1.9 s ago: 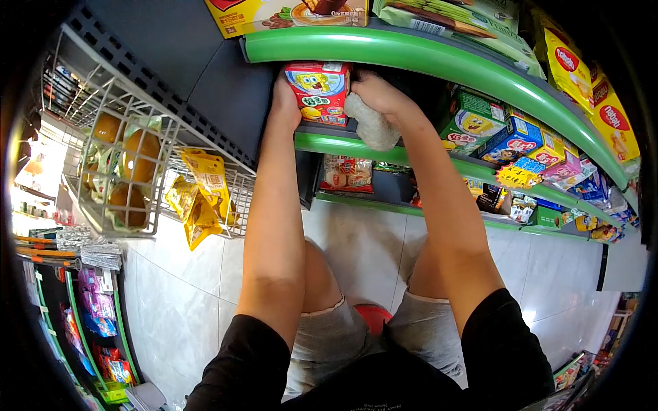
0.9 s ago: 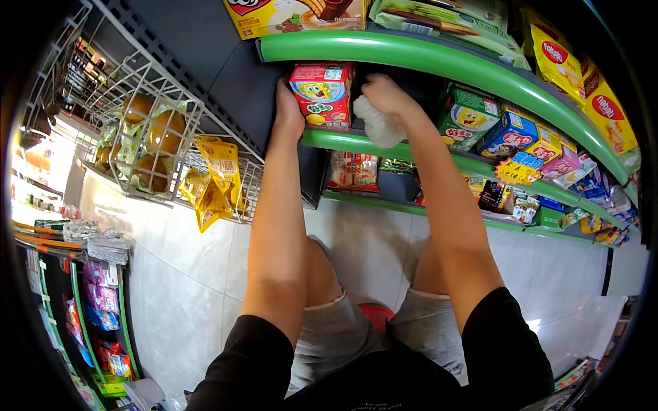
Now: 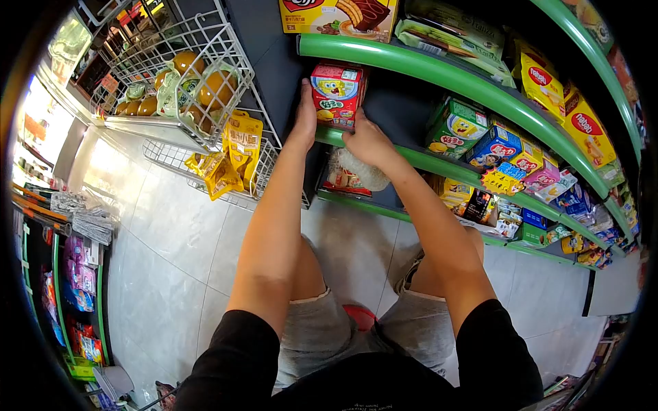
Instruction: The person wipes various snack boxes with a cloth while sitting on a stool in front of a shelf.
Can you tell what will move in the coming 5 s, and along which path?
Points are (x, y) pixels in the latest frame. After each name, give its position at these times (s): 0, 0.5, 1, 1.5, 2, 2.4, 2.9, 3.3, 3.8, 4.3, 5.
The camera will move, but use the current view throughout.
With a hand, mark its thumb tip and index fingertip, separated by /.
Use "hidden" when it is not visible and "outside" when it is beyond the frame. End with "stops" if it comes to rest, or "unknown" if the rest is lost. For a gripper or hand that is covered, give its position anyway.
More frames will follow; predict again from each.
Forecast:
grey-white cloth: (362, 172) (367, 167) (428, 200) (480, 266) (474, 233) (464, 231) (452, 254) (440, 267) (402, 187) (398, 163) (401, 154)
yellow SpongeBob snack box: hidden hidden hidden (456, 194) (456, 194) (448, 198) (441, 201) (405, 206) (400, 112) (398, 96) (391, 90)
right hand: (347, 133)/(362, 112) (347, 126)/(366, 106) (413, 162)/(409, 152) (461, 239)/(458, 245) (472, 199)/(464, 201) (461, 196)/(463, 194) (448, 219)/(449, 220) (423, 237)/(426, 213) (407, 141)/(426, 124) (397, 119)/(417, 107) (394, 105)/(398, 96)

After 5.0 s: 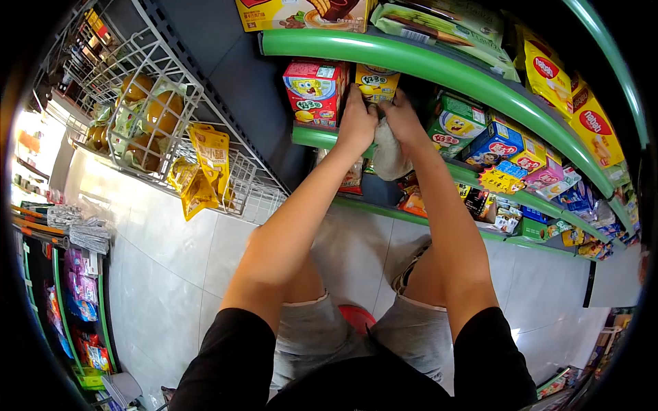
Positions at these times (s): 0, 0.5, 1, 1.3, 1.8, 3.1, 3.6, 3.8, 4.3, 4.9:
grey-white cloth: (390, 153) (387, 150) (388, 149) (387, 149) (388, 148) (447, 231) (445, 239) (449, 258) (428, 253) (390, 181)
yellow SpongeBob snack box: hidden hidden hidden hidden hidden (443, 194) (443, 197) (428, 209) (402, 176) (387, 99)
left hand: (370, 105)/(354, 83) (370, 101)/(359, 78) (369, 100)/(358, 75) (369, 100)/(357, 76) (371, 101)/(357, 77) (437, 192)/(430, 181) (433, 195)/(424, 182) (422, 226)/(416, 208) (367, 196)/(376, 161) (367, 113)/(365, 88)
right hand: (381, 101)/(386, 90) (379, 97)/(385, 87) (379, 95)/(382, 84) (379, 94)/(381, 86) (380, 95)/(385, 89) (453, 192)/(455, 192) (447, 204)/(458, 194) (430, 225)/(436, 213) (420, 213)/(430, 182) (389, 126)/(408, 109)

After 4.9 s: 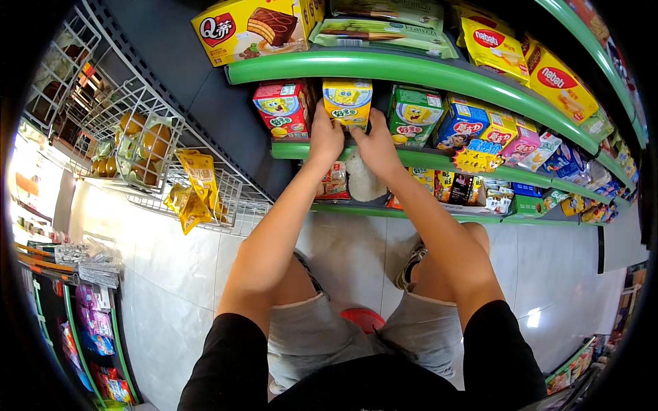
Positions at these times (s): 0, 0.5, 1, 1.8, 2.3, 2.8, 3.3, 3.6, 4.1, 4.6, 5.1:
grey-white cloth: (364, 178) (357, 157) (356, 151) stops
left hand: (334, 120)/(328, 97) (335, 105)/(322, 87) (335, 99)/(330, 87) (335, 103)/(331, 91) (338, 99)/(336, 88) (333, 100)/(330, 88) (330, 100)/(328, 91) (330, 99)/(328, 90) (330, 99)/(328, 90) (331, 103)/(330, 90) (332, 107)/(321, 89)
right hand: (353, 128)/(370, 109) (348, 110)/(363, 94) (347, 106)/(355, 94) (345, 104)/(358, 94) (344, 105)/(361, 94) (355, 104)/(363, 95) (354, 105)/(355, 97) (353, 103)/(352, 97) (353, 103)/(354, 97) (354, 107)/(358, 95) (355, 106)/(365, 92)

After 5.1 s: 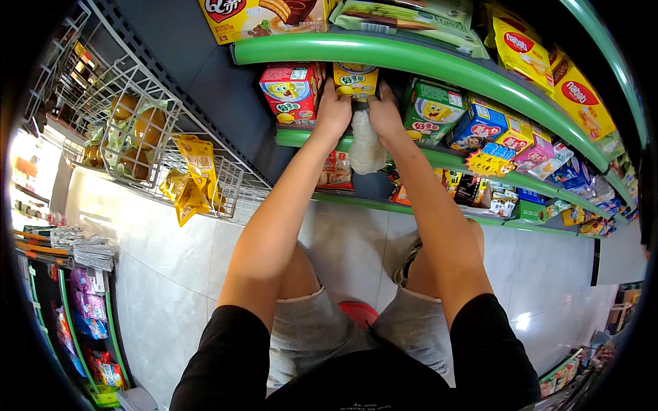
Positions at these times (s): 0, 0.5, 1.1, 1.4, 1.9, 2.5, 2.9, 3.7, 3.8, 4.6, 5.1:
grey-white cloth: (366, 144) (363, 192) (435, 224) (433, 224) (425, 241) (392, 195) (368, 161) (366, 156) (366, 156) (369, 185) (349, 162)
yellow SpongeBob snack box: hidden (438, 187) (429, 180) (428, 182) (408, 205) (367, 119) (356, 90) stops
left hand: (345, 95)/(333, 75) (353, 138)/(348, 136) (414, 182)/(409, 173) (425, 181)/(421, 172) (400, 205)/(397, 210) (351, 133)/(346, 120) (347, 93)/(339, 78) (345, 91)/(334, 74) (346, 92)/(335, 74) (387, 172)/(364, 145) (355, 137)/(350, 120)
right hand: (369, 95)/(379, 82) (365, 162)/(370, 141) (434, 185)/(443, 181) (430, 193)/(432, 184) (413, 218)/(421, 202) (381, 143)/(397, 113) (367, 107)/(382, 87) (367, 106)/(379, 83) (368, 106)/(379, 83) (385, 122)/(390, 113) (396, 48)/(380, 50)

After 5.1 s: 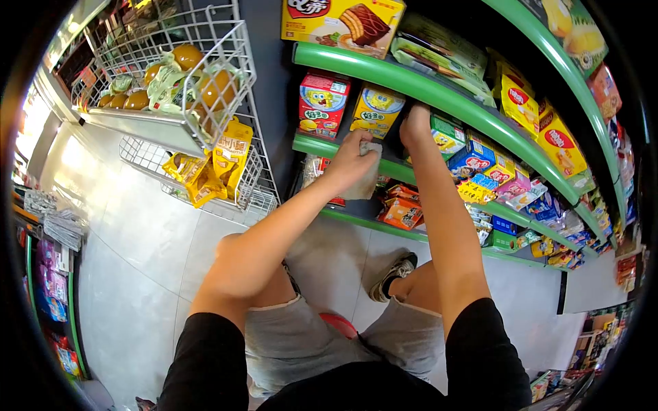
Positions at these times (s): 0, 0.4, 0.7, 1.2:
grey-white cloth: (363, 175) (375, 171) (378, 172) (375, 166)
left hand: (374, 153)/(369, 138) (385, 149)/(374, 137) (386, 147)/(378, 132) (381, 141)/(367, 129)
right hand: (420, 84)/(404, 83) (404, 63)/(408, 59) (405, 59)/(409, 54) (376, 73)/(383, 61)

